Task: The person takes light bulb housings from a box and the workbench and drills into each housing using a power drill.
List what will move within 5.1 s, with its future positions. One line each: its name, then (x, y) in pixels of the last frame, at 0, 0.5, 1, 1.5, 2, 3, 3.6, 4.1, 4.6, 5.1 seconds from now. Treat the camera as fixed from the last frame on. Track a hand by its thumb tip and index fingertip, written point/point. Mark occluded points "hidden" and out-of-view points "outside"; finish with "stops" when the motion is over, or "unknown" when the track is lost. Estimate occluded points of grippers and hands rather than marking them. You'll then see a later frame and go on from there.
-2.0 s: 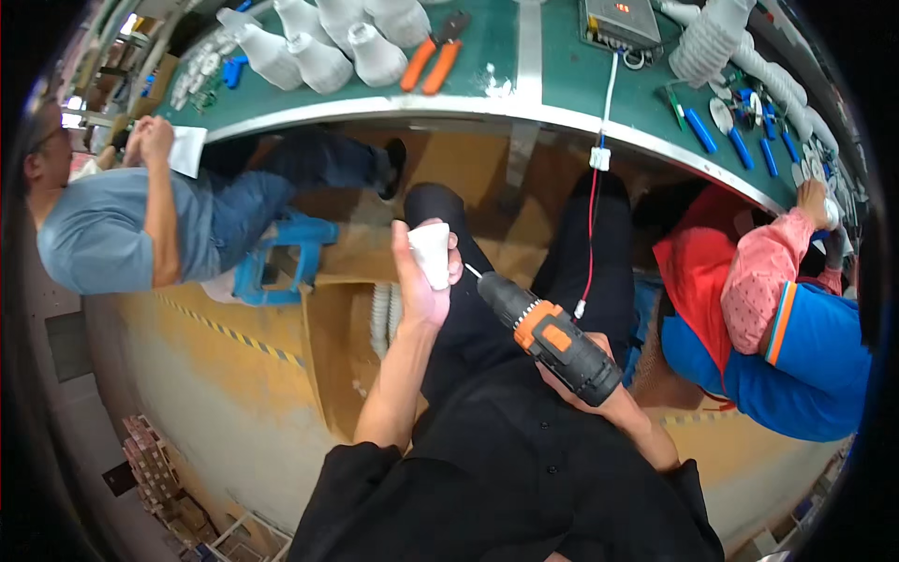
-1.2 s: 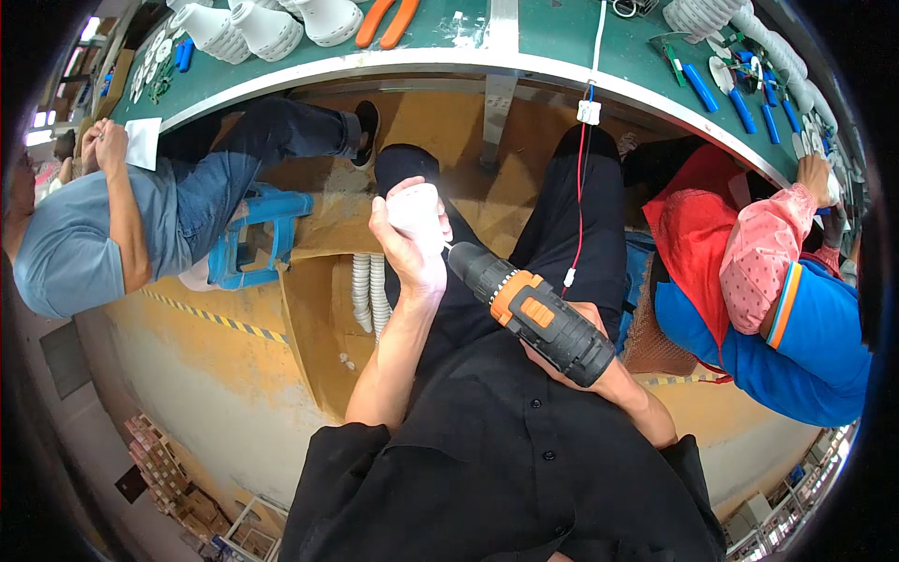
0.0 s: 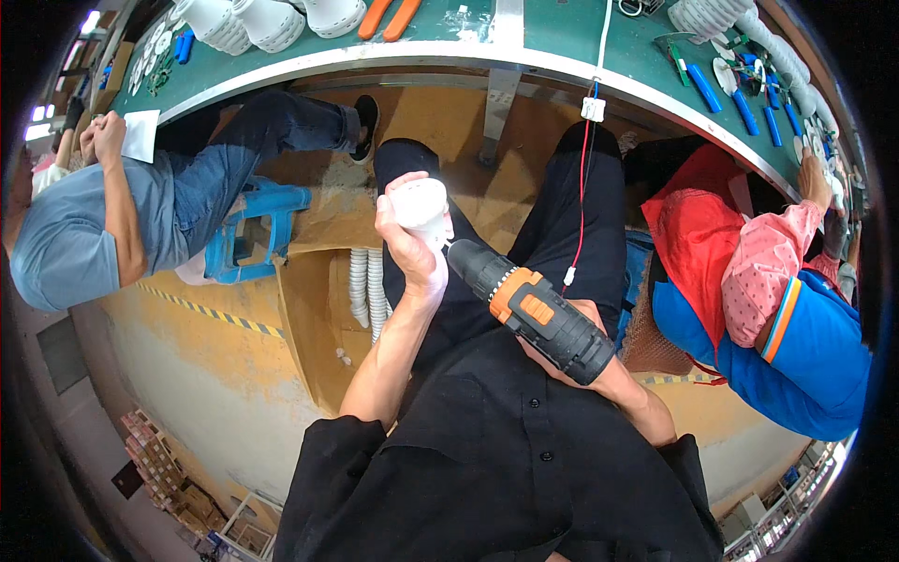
black and orange cordless drill: (534, 309) (536, 308) (539, 299) (534, 302) (537, 298) (533, 306) (534, 308) (530, 301) (542, 288) (568, 220)
white light bulb housing: (421, 211) (423, 209) (424, 199) (425, 204) (436, 206) (423, 207) (407, 200) (235, 32) hidden hidden
left hand: (376, 197)/(422, 175) (377, 195)/(423, 173) (376, 186)/(425, 164) (377, 189)/(426, 168) (388, 190)/(436, 170) (376, 190)/(424, 171) (364, 187)/(414, 167) (271, 13)/(244, 2) (362, 8)/outside (294, 123)/(287, 115)
right hand: (527, 345)/(530, 320) (529, 347)/(529, 321) (532, 338)/(534, 314) (528, 342)/(529, 318) (532, 339)/(532, 315) (535, 348)/(534, 323) (529, 339)/(533, 325) (529, 341)/(529, 319) (535, 331)/(540, 313) (551, 272)/(522, 251)

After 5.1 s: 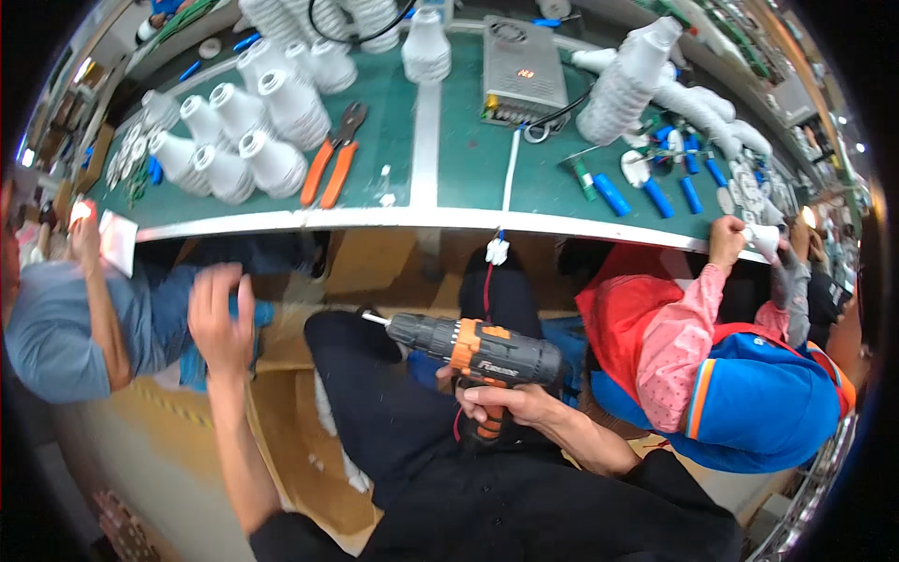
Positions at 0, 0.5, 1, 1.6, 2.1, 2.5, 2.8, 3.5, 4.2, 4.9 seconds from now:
black and orange cordless drill: (480, 351) (436, 321) (485, 284) (478, 306) (475, 323) (520, 312) (522, 312) (635, 259) (499, 324) (468, 335)
long stack of white bulb housings: hidden (316, 399) (316, 399) (335, 390) (323, 385) (325, 393) (331, 393) (341, 377) (333, 392) (338, 384)
left hand: (247, 285)/(240, 278) (368, 479)/(368, 474) (355, 436)/(341, 438) (351, 421)/(332, 419) (339, 407)/(332, 405) (336, 404)/(333, 402) (331, 396)/(347, 394) (341, 381)/(350, 375) (329, 388)/(338, 388) (311, 370)/(320, 359)
right hand: (469, 398)/(445, 381) (455, 365)/(427, 338) (466, 322)/(462, 297) (456, 311)/(457, 289) (469, 337)/(470, 313) (535, 359)/(531, 327) (540, 359)/(535, 328) (668, 304)/(656, 276) (516, 370)/(513, 353) (480, 380)/(482, 371)

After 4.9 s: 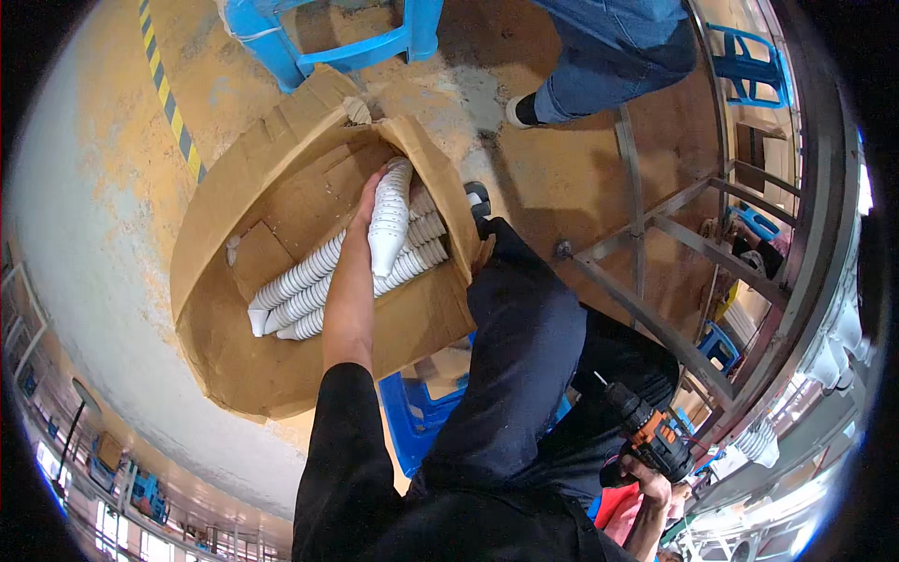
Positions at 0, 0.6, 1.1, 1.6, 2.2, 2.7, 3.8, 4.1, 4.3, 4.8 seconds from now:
black and orange cordless drill: (652, 433) (651, 430) (639, 434) (619, 465) (626, 478) (642, 464) (648, 468) (651, 480) (654, 493) (652, 484)
long stack of white bulb housings: (391, 214) (381, 221) (348, 288) (565, 432) (773, 408) (762, 389) (761, 377) (766, 373) (768, 368) (772, 362)
white light bulb housing: hidden hidden hidden hidden hidden hidden hidden hidden (789, 357) (807, 349)
left hand: (385, 163)/(406, 164) (383, 172)/(399, 182) (355, 236)/(388, 235) (676, 358)/(646, 334) (777, 459)/(781, 418) (754, 427)/(755, 419) (768, 375)/(802, 370) (771, 373)/(803, 365) (769, 368)/(801, 353) (786, 359)/(822, 334)
right hand: (625, 462)/(627, 455) (625, 460)/(624, 458) (610, 464)/(618, 448) (596, 493)/(606, 477) (608, 502)/(610, 495) (627, 492)/(626, 487) (628, 488)/(637, 483) (625, 502)/(633, 497) (627, 516)/(636, 509) (629, 507)/(634, 499)

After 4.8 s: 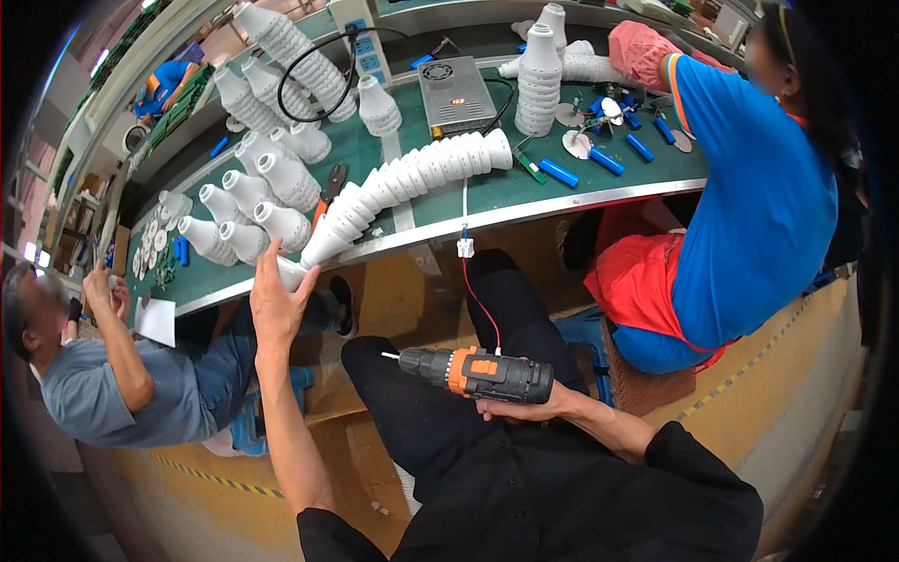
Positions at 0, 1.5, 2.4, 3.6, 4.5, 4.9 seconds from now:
black and orange cordless drill: (479, 372) (503, 403) (497, 408) (494, 409) (483, 414) (476, 412)
white light bulb housing: (289, 273) (388, 383) (383, 382) (382, 379) stops
left hand: (318, 270)/(284, 240) (351, 374)/(388, 352) (343, 384)/(378, 353) (343, 383)/(376, 353) (349, 376)/(374, 351) (341, 378)/(371, 351)
right hand: (485, 410)/(476, 403) (509, 428)/(503, 417) (511, 438)/(502, 421) (500, 433)/(496, 420) (493, 436)/(487, 419) (495, 435)/(479, 417)

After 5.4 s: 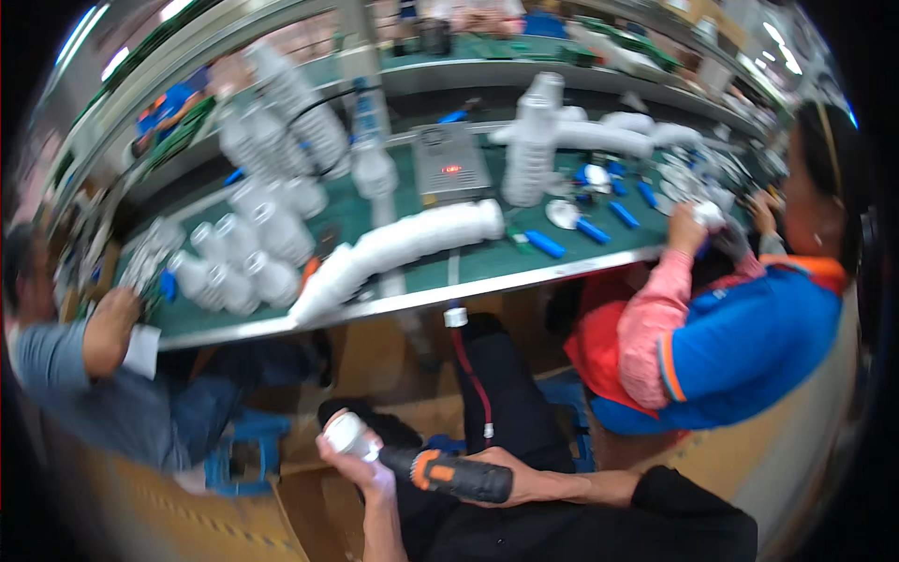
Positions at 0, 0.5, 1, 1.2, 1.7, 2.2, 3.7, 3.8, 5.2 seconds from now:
black and orange cordless drill: (444, 473) (440, 480) (462, 466) (463, 468) (461, 467) (458, 467) (465, 466) stops
left hand: (317, 435)/(346, 413) (316, 440)/(344, 415) (323, 431)/(352, 407) (324, 433)/(353, 409) (325, 434)/(355, 409) (327, 435)/(356, 411) (325, 430)/(356, 407) (325, 430)/(355, 407) (277, 249)/(256, 252)

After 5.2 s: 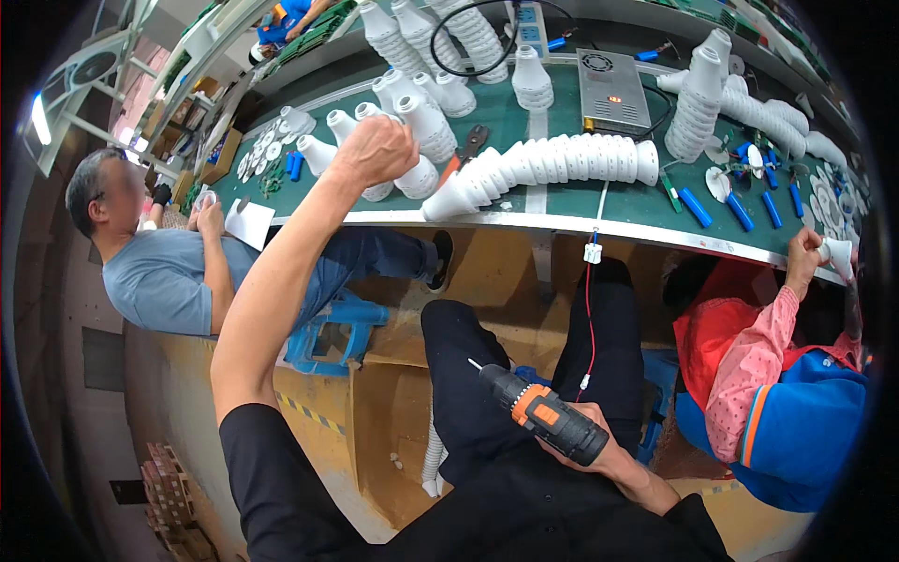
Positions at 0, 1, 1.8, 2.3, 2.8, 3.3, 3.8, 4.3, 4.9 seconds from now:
white light bulb housing: hidden (449, 208) (441, 350) (453, 363) stops
left hand: (415, 143)/(391, 143) (457, 229)/(457, 176) (412, 331)/(449, 319) (417, 353)/(455, 337) (420, 350)/(451, 334) (425, 349)/(453, 332) (428, 350)/(450, 331) stops

